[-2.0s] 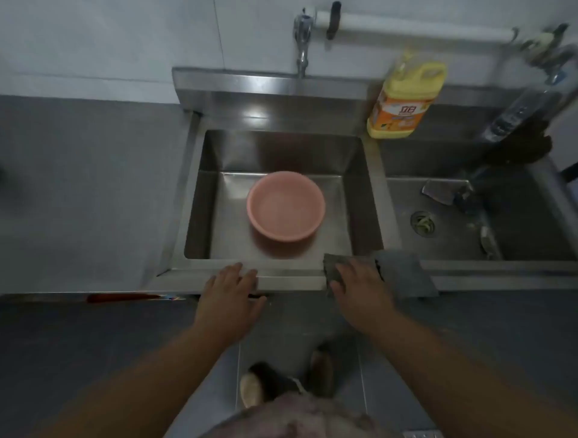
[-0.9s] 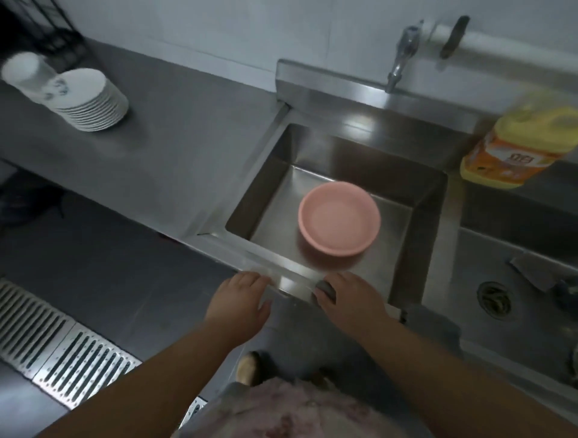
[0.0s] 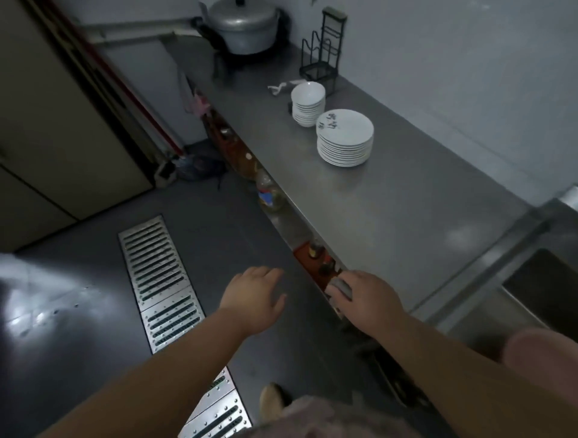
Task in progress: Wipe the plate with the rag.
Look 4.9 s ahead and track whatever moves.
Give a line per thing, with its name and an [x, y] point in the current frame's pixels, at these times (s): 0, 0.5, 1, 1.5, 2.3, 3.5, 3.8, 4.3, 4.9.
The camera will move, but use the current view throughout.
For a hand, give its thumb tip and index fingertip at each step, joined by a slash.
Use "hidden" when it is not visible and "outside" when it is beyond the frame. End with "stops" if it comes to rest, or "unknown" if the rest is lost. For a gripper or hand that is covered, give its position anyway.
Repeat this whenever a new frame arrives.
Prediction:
gray rag: [341, 288] [300, 211] [302, 140] [362, 114] [351, 129] [376, 219] [376, 227] [376, 219] [379, 207]
white plate with black calligraphy: [345, 127] [345, 127] [345, 127] [345, 127] [343, 126] [365, 208] [365, 217] [363, 215] [364, 212]
left hand: [285, 294]/[281, 271] [253, 222]/[252, 204] [276, 144]/[276, 132] [325, 118]/[329, 108] [325, 119]/[331, 113] [347, 191]/[352, 183] [346, 203]/[350, 194] [341, 205]/[353, 193] [341, 204]/[355, 192]
right hand: [329, 286]/[343, 295] [291, 212]/[299, 219] [294, 140]/[303, 147] [355, 109]/[358, 117] [338, 118]/[360, 136] [367, 221]/[381, 224] [363, 223]/[381, 232] [346, 215]/[373, 219] [351, 199]/[373, 207]

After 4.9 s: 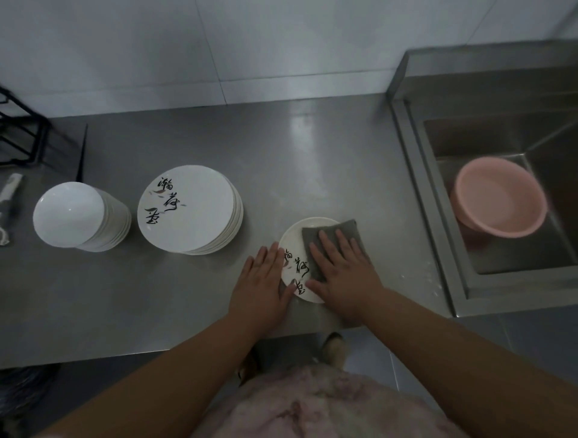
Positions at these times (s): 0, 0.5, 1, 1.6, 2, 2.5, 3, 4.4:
gray rag: [329, 244] [347, 252] [350, 254] [345, 277] [345, 266] [341, 273] [344, 271] [357, 265]
left hand: [293, 282]/[280, 248] [296, 284]/[280, 249] [295, 288]/[286, 277] [314, 304]/[301, 284] [303, 297]/[299, 272] [311, 295]/[298, 285] [302, 292]/[289, 271] [300, 267]/[286, 241]
right hand: [307, 278]/[312, 242] [325, 280]/[333, 252] [330, 283]/[342, 248] [321, 309]/[337, 274] [322, 294]/[336, 258] [316, 306]/[330, 272] [318, 305]/[331, 267] [360, 251]/[364, 259]

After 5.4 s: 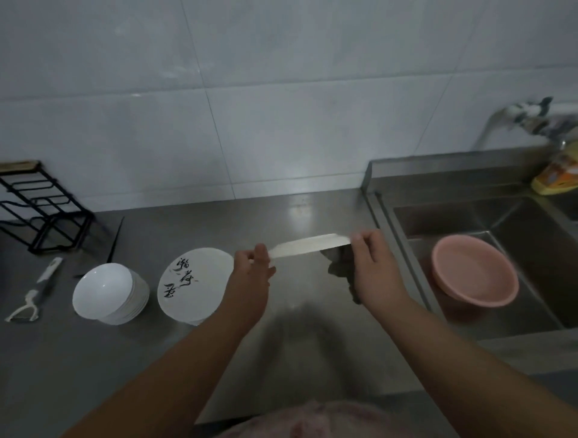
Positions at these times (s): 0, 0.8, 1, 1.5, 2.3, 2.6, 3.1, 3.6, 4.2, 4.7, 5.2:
gray rag: [342, 263] [311, 225] [317, 206] [307, 211] [335, 209] [336, 200] [335, 199] [332, 203] [319, 223] [337, 200] [302, 223]
white plate with black calligraphy: [309, 245] [289, 238] [298, 240] [297, 239] [288, 222] [287, 205] [293, 219] [290, 203] [283, 217] [292, 197] [278, 205]
left hand: [260, 236]/[265, 255] [268, 237]/[268, 218] [278, 240]/[275, 217] [280, 241]/[279, 216] [252, 225]/[252, 198] [256, 222]/[251, 189] [254, 218]/[261, 189] [261, 218]/[257, 187] [254, 225]/[256, 198] [262, 205]/[256, 179] [259, 218]/[246, 191]
right hand: [355, 235]/[352, 246] [304, 264]/[316, 218] [300, 246]/[324, 194] [283, 258]/[309, 195] [330, 235]/[341, 186] [337, 214]/[346, 173] [340, 214]/[345, 170] [325, 216]/[346, 173] [305, 251]/[335, 199] [317, 222]/[348, 178] [271, 274]/[301, 211]

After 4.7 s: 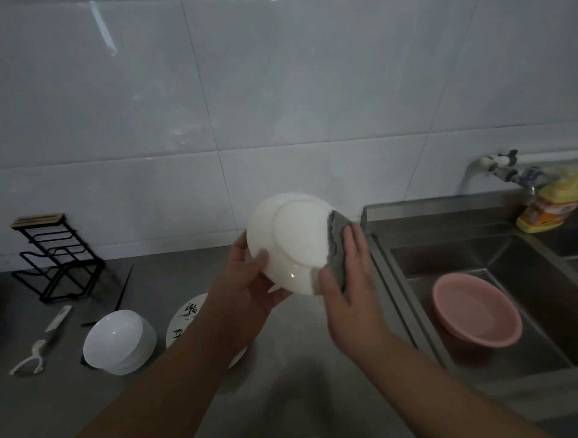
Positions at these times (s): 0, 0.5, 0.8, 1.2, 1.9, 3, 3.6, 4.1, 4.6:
gray rag: [337, 247] [307, 267] [314, 266] [342, 276] [412, 386] [408, 336] [319, 318] [244, 325] [251, 324]
white plate with black calligraphy: [297, 244] [285, 251] [290, 255] [319, 299] [351, 347] [369, 323] stops
white plate with black calligraphy: [195, 326] [195, 326] [195, 326] [195, 326] [195, 326] [195, 326] [195, 326] [209, 330] [213, 328]
left hand: [272, 252]/[266, 229] [268, 263]/[257, 239] [274, 270]/[265, 246] [297, 307]/[292, 282] [324, 341]/[323, 340] [351, 338]/[345, 320] [255, 330]/[255, 324] [175, 350]/[163, 336] [179, 346]/[172, 323]
right hand: [321, 266]/[345, 227] [282, 314]/[305, 256] [284, 312]/[295, 256] [346, 277]/[341, 253] [404, 332]/[392, 356] [400, 335]/[403, 318] [303, 322]/[312, 302] [230, 333]/[245, 311] [239, 336]/[249, 310]

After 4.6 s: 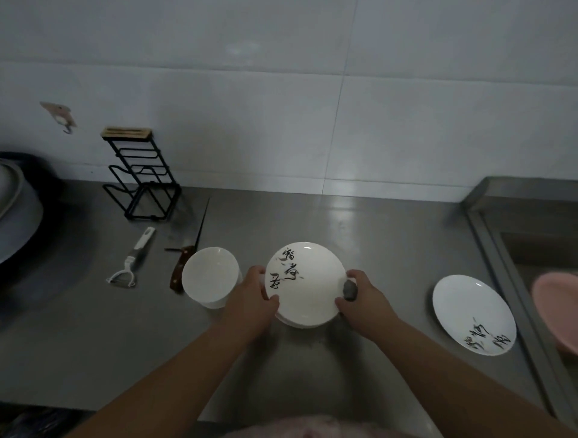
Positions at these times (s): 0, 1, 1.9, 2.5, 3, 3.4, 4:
gray rag: [350, 290] [442, 374] [390, 343] [403, 373] [405, 333] [404, 331] [426, 370]
white plate with black calligraphy: [305, 284] [391, 359] [392, 355] stops
left hand: [277, 298]/[269, 272] [363, 362]/[355, 341] [367, 377]/[356, 334] [368, 376]/[356, 333] [369, 376]/[356, 333] [369, 377]/[356, 333] [376, 389]/[352, 351]
right hand: [338, 300]/[347, 274] [435, 379]/[437, 358] [371, 384]/[372, 343] [401, 424]/[390, 381] [394, 367]/[392, 328] [392, 361]/[388, 322] [408, 399]/[414, 358]

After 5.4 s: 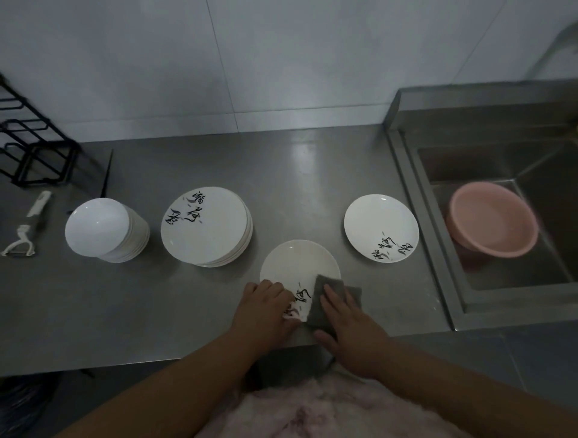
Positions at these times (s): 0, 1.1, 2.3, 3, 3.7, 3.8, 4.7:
gray rag: [331, 303] [340, 315] [378, 220] [317, 103] [341, 144] [370, 113] [374, 112]
white plate with black calligraphy: [301, 280] [308, 279] [308, 170] [301, 138] [309, 120] [320, 137] [318, 108]
left hand: [298, 323]/[289, 303] [293, 312]/[278, 272] [262, 167]/[248, 147] [282, 139]/[284, 109] [263, 117]/[268, 83] [274, 129]/[279, 95] [287, 119]/[274, 75]
right hand: [317, 328]/[322, 293] [343, 299]/[336, 301] [362, 158]/[368, 153] [285, 153]/[334, 67] [324, 196]/[339, 114] [350, 146]/[379, 62] [379, 125]/[400, 66]

